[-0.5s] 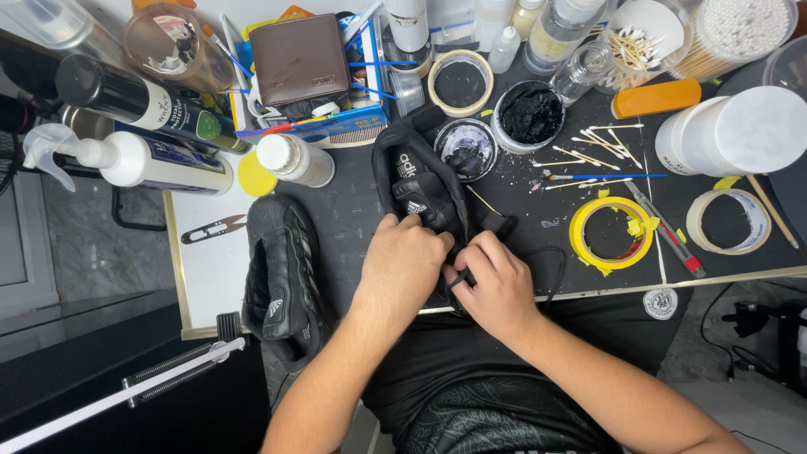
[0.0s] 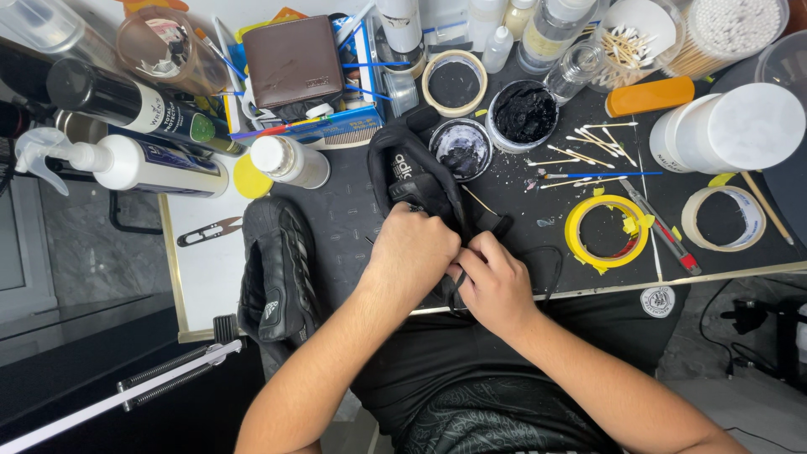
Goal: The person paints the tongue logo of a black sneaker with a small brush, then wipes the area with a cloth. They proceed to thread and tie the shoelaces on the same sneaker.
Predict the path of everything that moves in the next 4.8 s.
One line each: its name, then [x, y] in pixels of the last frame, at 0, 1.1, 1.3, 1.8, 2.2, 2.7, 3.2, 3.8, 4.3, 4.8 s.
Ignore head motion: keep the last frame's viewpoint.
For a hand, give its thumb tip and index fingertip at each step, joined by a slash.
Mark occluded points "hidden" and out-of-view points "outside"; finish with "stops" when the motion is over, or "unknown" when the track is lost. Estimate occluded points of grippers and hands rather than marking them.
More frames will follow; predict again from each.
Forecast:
black Adidas sneaker: [420, 195] [432, 216] [427, 213] [442, 247] [421, 211] [414, 213] [424, 212] [420, 218] stops
black shoelace: [455, 285] [449, 265] [417, 230] [445, 256] [550, 238] [523, 248] [511, 256] [438, 252] [426, 265] [435, 276]
left hand: [440, 257]/[429, 257] [426, 206]/[417, 191] [389, 174]/[356, 150] [428, 223]/[422, 214] [496, 318]/[534, 317] [486, 281]/[474, 265] [461, 295]/[473, 282] [269, 241]/[262, 237] [216, 323]/[202, 330] [338, 311]/[319, 303]
right hand: [451, 265]/[456, 258] [469, 274]/[458, 260] [464, 272]/[456, 257] [460, 274]/[450, 231] [472, 290]/[479, 216] [580, 392]/[523, 400] [650, 405]/[599, 408] [699, 186]/[729, 179] [489, 261]/[491, 225] [452, 286]/[462, 278]

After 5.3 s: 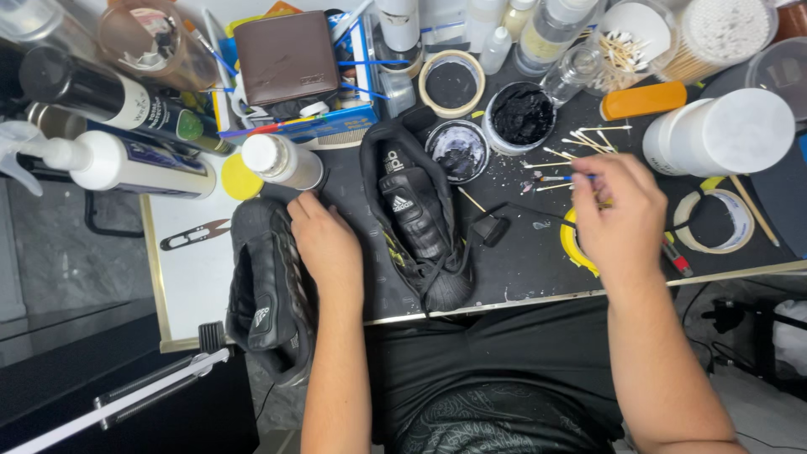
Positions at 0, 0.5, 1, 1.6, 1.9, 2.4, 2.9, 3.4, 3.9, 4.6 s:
black shoelace: [435, 269] [433, 268] [432, 269] [431, 267] [431, 266] [430, 271] [437, 269] [428, 266] [405, 263] [410, 268]
left hand: [335, 210]/[317, 195] [361, 265]/[359, 265] [390, 273]/[385, 260] [395, 267]/[388, 258] [397, 265]/[390, 257] [397, 258]/[396, 241] [412, 262]/[400, 246] [405, 241]/[405, 237] [384, 248]/[381, 242] [397, 250]/[391, 241]
right hand: [578, 177]/[578, 168] [621, 184]/[621, 173] [621, 179]/[626, 177] [469, 238]/[470, 228] [466, 235]/[469, 226] [457, 244]/[441, 227] [441, 249]/[439, 231] [416, 213]/[420, 207] [409, 246]/[401, 228] [406, 248]/[403, 227]

